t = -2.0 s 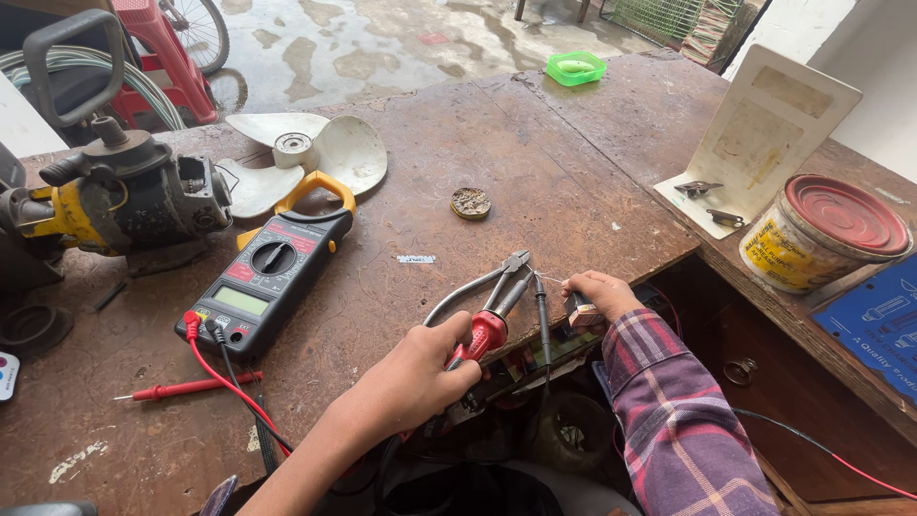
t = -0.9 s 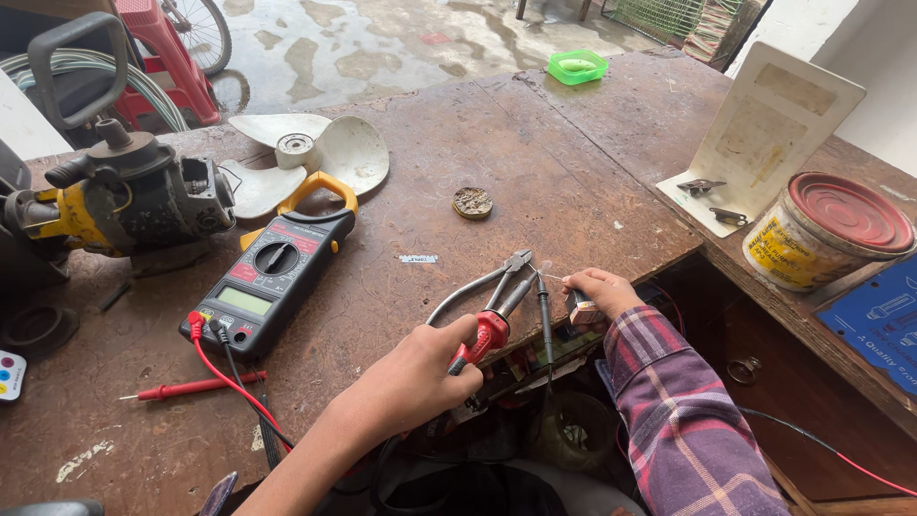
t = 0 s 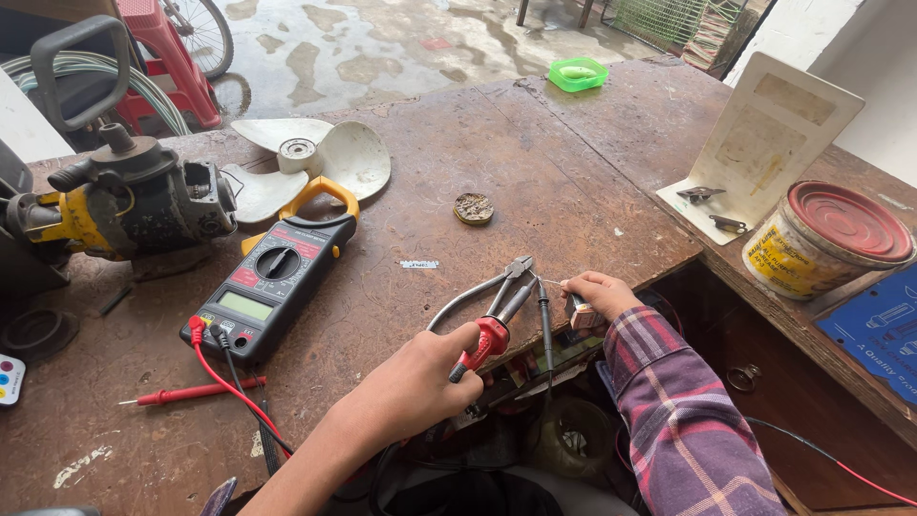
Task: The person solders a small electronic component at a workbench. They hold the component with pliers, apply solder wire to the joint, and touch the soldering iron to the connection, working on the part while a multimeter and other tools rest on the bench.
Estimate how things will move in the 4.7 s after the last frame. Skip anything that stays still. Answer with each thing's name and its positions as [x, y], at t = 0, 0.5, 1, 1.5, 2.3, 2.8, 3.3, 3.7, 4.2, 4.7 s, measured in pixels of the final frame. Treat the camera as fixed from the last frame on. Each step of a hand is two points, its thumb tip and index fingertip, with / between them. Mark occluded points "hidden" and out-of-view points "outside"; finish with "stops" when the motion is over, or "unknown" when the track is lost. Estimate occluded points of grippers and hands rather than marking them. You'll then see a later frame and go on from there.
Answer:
left hand: [473, 384]/[480, 345] [474, 386]/[484, 345] [472, 385]/[471, 355] [475, 386]/[472, 356] [475, 384]/[472, 355] [477, 385]/[470, 358] stops

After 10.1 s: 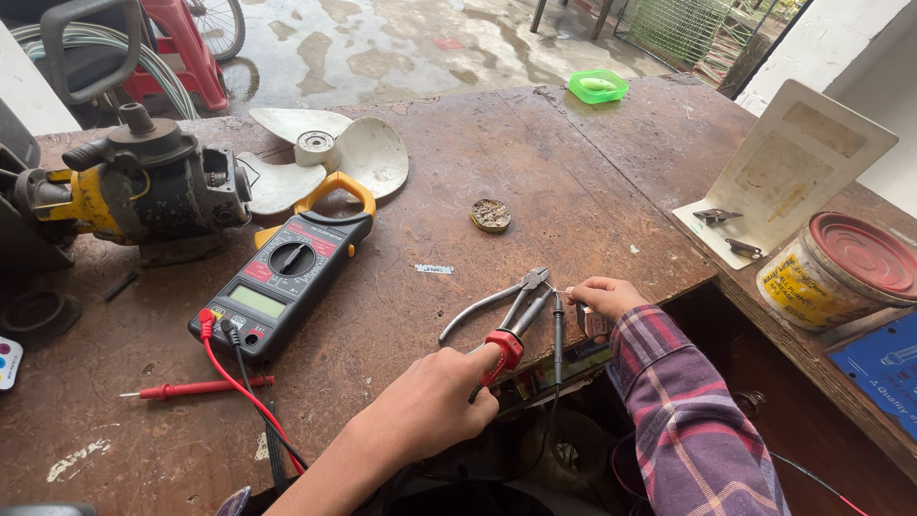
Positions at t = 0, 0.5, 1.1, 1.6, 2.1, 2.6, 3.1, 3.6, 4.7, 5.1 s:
red soldering iron: [504, 347] [505, 348] [504, 346] [502, 345] [500, 346] [478, 323] [454, 327] [433, 314] [409, 293] [420, 280]
left hand: [484, 399]/[478, 378] [485, 402]/[482, 377] [483, 399]/[479, 377] [481, 399]/[476, 376] [480, 399]/[474, 374] [463, 376]/[449, 355] [432, 378]/[426, 355] [422, 364]/[411, 341] [420, 345]/[397, 318] [427, 327]/[411, 300]

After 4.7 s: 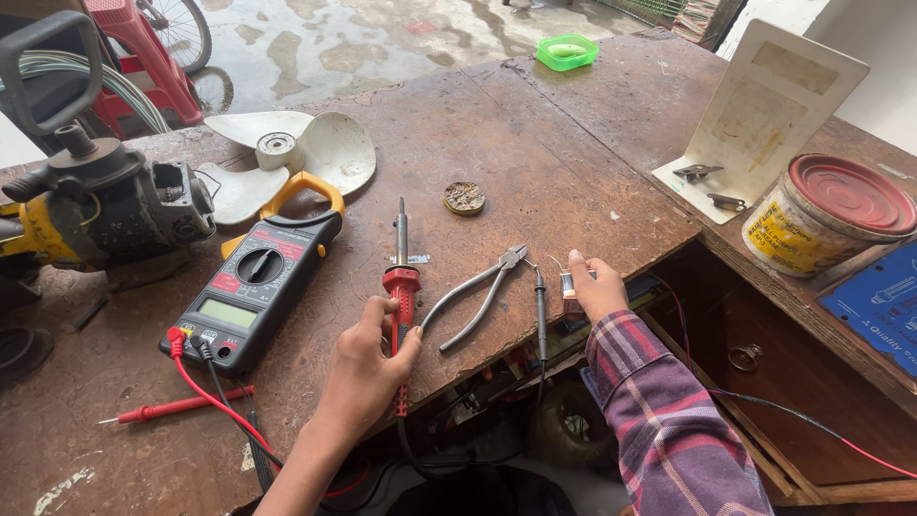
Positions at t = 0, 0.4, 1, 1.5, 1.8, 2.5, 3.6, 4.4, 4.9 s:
red soldering iron: [401, 285] [410, 271] [413, 274] [414, 274] [414, 274] [413, 274] [411, 261] stops
small box of solder wire: [572, 292] [574, 291] [578, 293] [579, 292] [580, 293] [577, 297] [546, 296] [376, 300] [360, 309]
left hand: [417, 335]/[391, 311] [423, 317]/[404, 292] [424, 320]/[409, 301] [431, 323]/[406, 305] [434, 323]/[404, 295] [440, 323]/[403, 293] [556, 305]/[525, 289] [372, 306]/[362, 312] [437, 311]/[421, 302]
right hand: [571, 254]/[572, 275] [574, 256]/[577, 276] [579, 254]/[580, 277] [581, 254]/[581, 276] [582, 255]/[585, 274] [586, 256]/[578, 281] [602, 263]/[577, 273] [531, 335]/[566, 321] [546, 339]/[550, 334]

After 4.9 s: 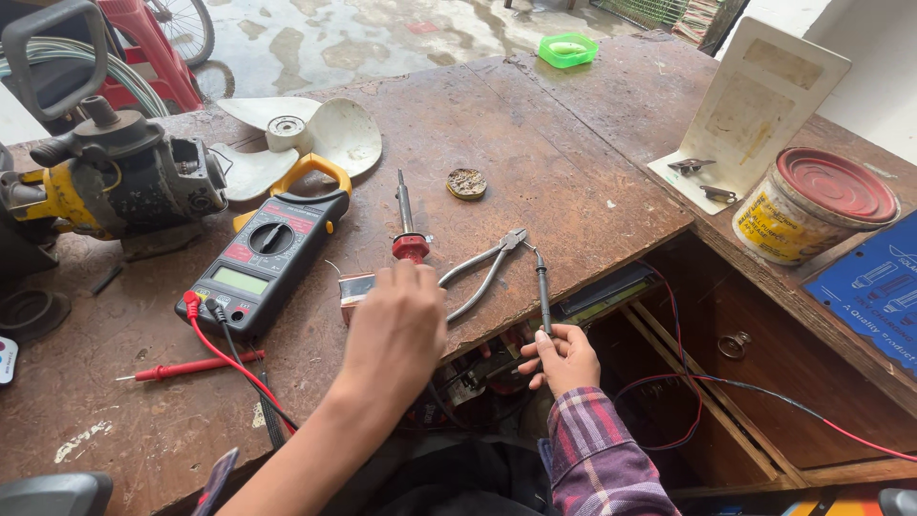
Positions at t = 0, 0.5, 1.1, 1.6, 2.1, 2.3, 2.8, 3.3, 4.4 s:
black multimeter probe: [543, 294] [556, 288] [597, 284] [616, 273] [622, 267] [608, 262] [568, 258] [558, 262] [543, 274]
left hand: [434, 302]/[419, 293] [489, 307]/[488, 296] [493, 299]/[490, 295] [490, 302]/[486, 287] [585, 302]/[589, 305] [583, 299]/[574, 304] [564, 281]/[544, 291] [559, 285]/[540, 296] [553, 296]/[530, 309]
right hand: [541, 335]/[544, 330] [558, 325]/[549, 331] [605, 308]/[586, 328] [625, 310]/[611, 333] [603, 325]/[593, 349] [594, 323]/[574, 343] [576, 330]/[568, 331] [561, 333]/[553, 339] [558, 339]/[550, 351]

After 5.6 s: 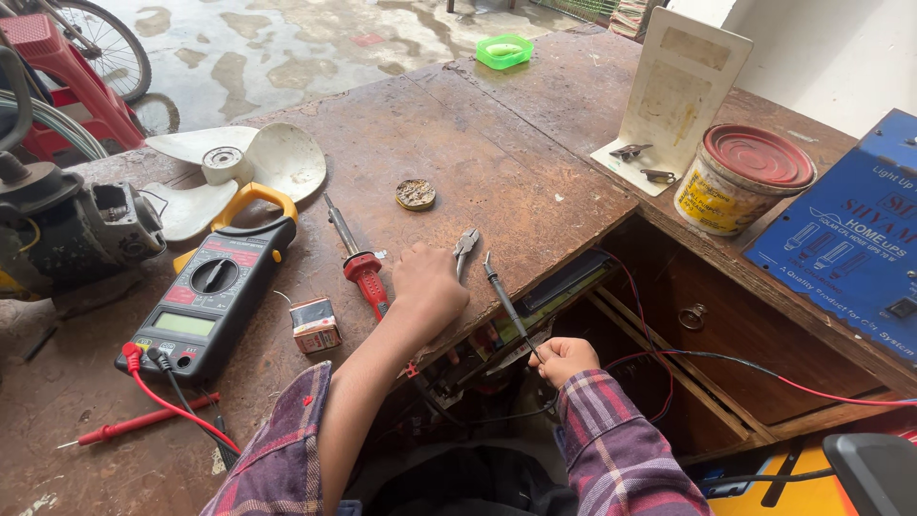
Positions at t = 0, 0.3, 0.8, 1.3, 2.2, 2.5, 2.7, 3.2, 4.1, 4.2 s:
black multimeter probe: [507, 304] [508, 301] [517, 312] [497, 294] [502, 297] [509, 306] [513, 306] [526, 308] stops
left hand: [451, 288]/[438, 273] [457, 287]/[443, 270] [511, 296]/[487, 298] [515, 308]/[501, 324] [522, 316]/[508, 328] [474, 295]/[454, 281] [451, 294]/[430, 276] [468, 281]/[435, 279] [449, 283]/[423, 268] [446, 281]/[422, 266]
right hand: [536, 346]/[529, 359] [545, 349]/[538, 359] [542, 346]/[535, 356] [537, 342]/[531, 351] [533, 337]/[530, 344] [537, 338]/[531, 346] [543, 337]/[538, 346] [558, 335]/[554, 343] stops

